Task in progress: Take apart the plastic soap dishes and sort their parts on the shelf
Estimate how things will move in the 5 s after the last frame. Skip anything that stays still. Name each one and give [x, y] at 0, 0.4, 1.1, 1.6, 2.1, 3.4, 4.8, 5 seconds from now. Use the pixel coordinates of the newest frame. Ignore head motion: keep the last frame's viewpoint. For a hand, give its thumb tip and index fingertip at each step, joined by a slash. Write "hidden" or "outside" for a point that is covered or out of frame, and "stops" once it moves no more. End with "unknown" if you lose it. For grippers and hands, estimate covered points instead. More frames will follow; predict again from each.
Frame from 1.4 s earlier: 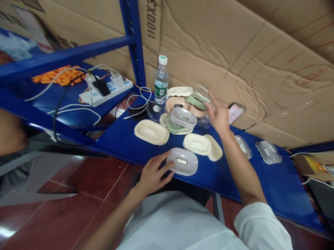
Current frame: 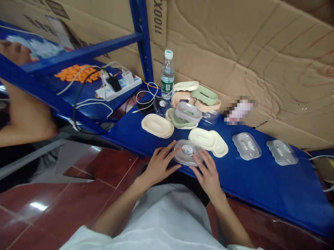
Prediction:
gray soap dish with slotted insert: [187, 153] [189, 154] [245, 180] [271, 162] [269, 151] stops
clear soap dish lid: [187, 151] [189, 151] [246, 177] [272, 160] [270, 149] stops
cream soap dish base: [202, 139] [202, 139] [202, 139] [202, 139] [202, 139] [192, 150] [196, 148] [204, 142]
cream soap dish base: [157, 126] [157, 126] [157, 126] [157, 126] [157, 124] [157, 125] [170, 150] [174, 149]
left hand: [178, 163]/[181, 148] [180, 162]/[183, 150] [158, 146]/[160, 135] [159, 144]/[162, 134] [159, 140]/[161, 130] [160, 136]/[159, 123] [166, 162]/[172, 158] [168, 161]/[176, 156]
right hand: [193, 167]/[194, 155] [195, 168]/[195, 155] [245, 194]/[256, 184] [264, 170]/[282, 165] [244, 156]/[246, 145] [201, 160]/[198, 156] [197, 163]/[194, 154] [202, 156]/[199, 148]

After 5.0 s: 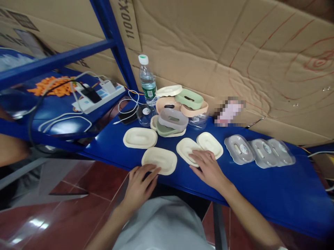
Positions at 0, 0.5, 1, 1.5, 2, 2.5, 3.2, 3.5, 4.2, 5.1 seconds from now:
cream soap dish base: [190, 151] [190, 149] [190, 149] [190, 149] [190, 149] [190, 149] hidden hidden hidden [201, 161]
cream soap dish base: [160, 160] [167, 157] stops
clear soap dish lid: [146, 114] [146, 114] [145, 113] [145, 114] [142, 128] [143, 128] [143, 128] [141, 129] [145, 128] [201, 158]
gray slotted soap dish insert: [174, 119] [174, 119] [174, 119] [174, 119] [173, 118] [198, 151] [197, 155] [201, 161] stops
left hand: [154, 175]/[161, 169] [147, 157]/[154, 147] [142, 125]/[149, 114] [148, 125]/[149, 115] [146, 145]/[146, 136] [148, 145]/[152, 138] [139, 141]/[145, 130] [141, 138]/[143, 127] [147, 138]/[146, 123] [191, 168]/[199, 153]
right hand: [191, 166]/[188, 157] [206, 153]/[204, 143] [204, 151]/[202, 144] [199, 156]/[195, 149] [181, 130]/[179, 123] [199, 170]/[197, 164] [197, 171]/[195, 162] [204, 178]/[200, 168] [202, 178]/[198, 166] [204, 178]/[207, 163]

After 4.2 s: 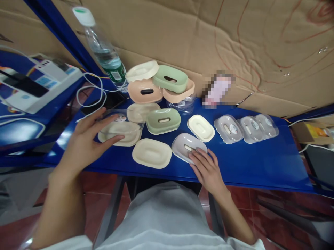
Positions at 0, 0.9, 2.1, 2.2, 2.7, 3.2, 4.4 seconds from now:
cream soap dish base: hidden [189, 151] [255, 155] stops
cream soap dish base: [152, 153] [152, 153] [170, 160] [170, 160] [164, 156] [149, 151] [150, 143]
clear soap dish lid: [114, 124] [189, 147] [256, 152] stops
gray slotted soap dish insert: [189, 148] [189, 149] [255, 153] stops
green slotted soap dish insert: [163, 121] [163, 121] [163, 121] [163, 121] [163, 121] [161, 121] [189, 146]
left hand: [123, 135]/[117, 116] [180, 158]/[187, 142] [165, 171]/[170, 163] [161, 170]/[164, 163] [158, 169]/[159, 166] [146, 164]/[149, 159] [172, 167]/[181, 159]
right hand: [193, 165]/[187, 155] [194, 165]/[196, 151] [216, 155]/[215, 142] [199, 150]/[195, 137] [194, 135]/[193, 128] [173, 133]/[169, 123] [194, 161]/[186, 155]

